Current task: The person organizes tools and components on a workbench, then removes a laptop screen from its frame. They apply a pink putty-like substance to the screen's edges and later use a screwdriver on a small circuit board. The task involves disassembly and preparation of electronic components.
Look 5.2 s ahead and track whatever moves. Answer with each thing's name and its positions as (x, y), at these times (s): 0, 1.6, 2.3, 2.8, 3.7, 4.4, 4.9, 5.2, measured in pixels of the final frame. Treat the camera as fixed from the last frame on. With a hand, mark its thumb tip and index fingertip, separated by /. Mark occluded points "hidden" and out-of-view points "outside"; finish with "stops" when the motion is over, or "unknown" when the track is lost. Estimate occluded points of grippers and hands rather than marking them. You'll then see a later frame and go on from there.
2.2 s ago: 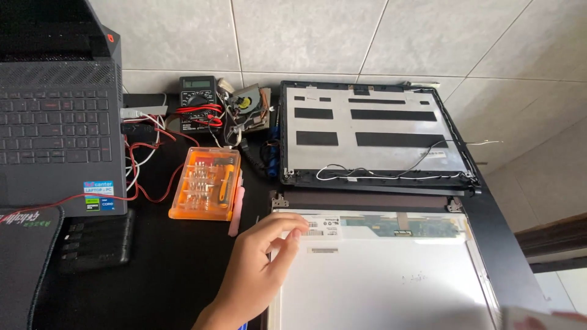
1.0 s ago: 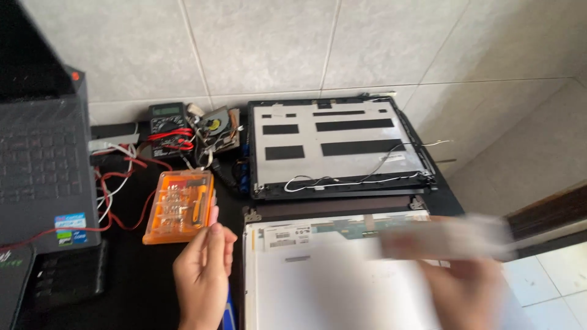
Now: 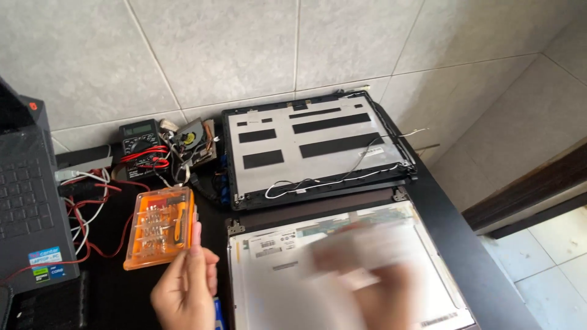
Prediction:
white cleaning brush with clear cap: (365, 248) (431, 313) (557, 272) (524, 256) (510, 294) (480, 310) (295, 316) (283, 304)
left hand: (196, 248)/(216, 243) (214, 255)/(231, 275) (209, 254)/(227, 272) (208, 254)/(225, 269) (212, 253)/(229, 272) (215, 252)/(232, 270) outside/(293, 269) (278, 317)/(269, 285)
right hand: (319, 265)/(323, 262) (386, 312)/(406, 301) (505, 270)/(525, 260) (481, 265)/(494, 259) (465, 295)/(483, 282) (479, 323)/(447, 288) (309, 313)/(295, 311) (301, 323)/(282, 292)

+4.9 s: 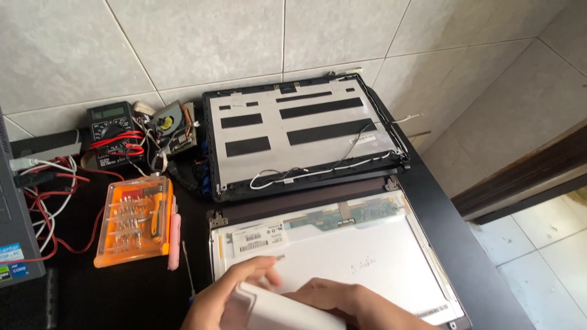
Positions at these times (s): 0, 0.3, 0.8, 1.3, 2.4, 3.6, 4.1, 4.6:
white cleaning brush with clear cap: (280, 312) (267, 300) (272, 307) (286, 292) (253, 252) (138, 217) (132, 218) (132, 218)
left hand: outside/(278, 263) (262, 312)/(254, 279) (264, 318)/(263, 288) (282, 319)/(263, 269) (242, 283)/(222, 244) (183, 242)/(132, 212) unknown
right hand: (294, 310)/(279, 308) (285, 323)/(265, 288) (285, 317)/(278, 293) (307, 284)/(289, 266) (313, 282)/(307, 239) outside/(327, 307) outside/(336, 303) outside/(324, 326)

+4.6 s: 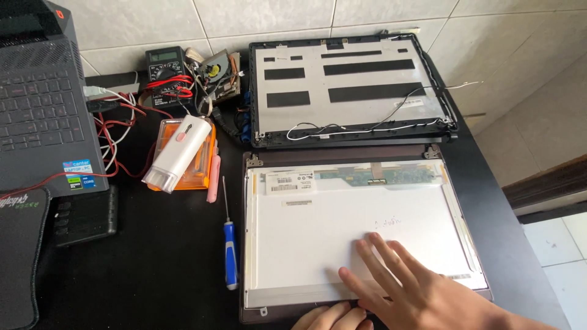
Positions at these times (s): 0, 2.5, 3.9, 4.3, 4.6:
laptop with bare white-backed LCD panel: (358, 234) (380, 228) (362, 242) (364, 250) (362, 249)
left hand: (362, 315)/(360, 309) (380, 297)/(354, 275) (243, 213)/(246, 182) (238, 215)/(242, 184) (236, 226)/(244, 182)
right hand: (364, 324)/(342, 273) (397, 284)/(396, 249) unknown

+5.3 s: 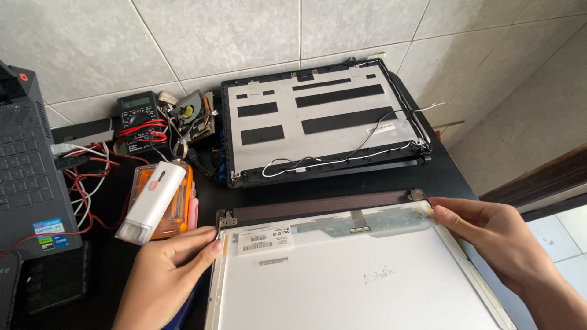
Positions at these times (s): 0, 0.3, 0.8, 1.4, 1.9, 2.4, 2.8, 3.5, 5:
laptop with bare white-backed LCD panel: (341, 280) (341, 282) (338, 282) (339, 284) (341, 280) (342, 276) (343, 278) (344, 270) (318, 272)
blue-handled screwdriver: (191, 303) (191, 303) hidden hidden hidden hidden hidden (177, 287) hidden
left hand: (218, 250)/(219, 233) (222, 250)/(219, 233) (225, 251)/(220, 232) (224, 253)/(220, 235) (224, 256)/(220, 238) (225, 262)/(220, 237) (224, 261)/(220, 236) (186, 295)/(186, 280) (378, 317)/(381, 305)
right hand: (435, 210)/(425, 204) (430, 216)/(429, 209) (426, 225)/(432, 213) (427, 222)/(431, 211) (429, 219)/(429, 208) (432, 215)/(432, 204) (437, 216)/(433, 210) (447, 263)/(450, 249) unknown

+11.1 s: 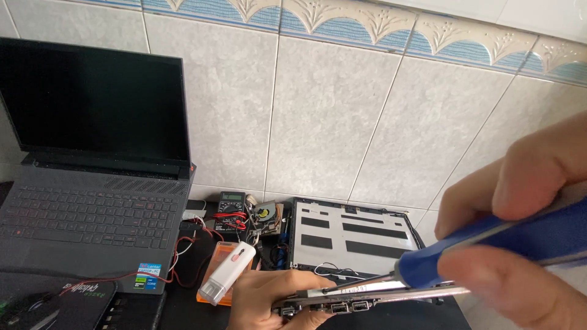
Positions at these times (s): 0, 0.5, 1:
laptop with bare white-backed LCD panel: (367, 299) (354, 293) (354, 287)

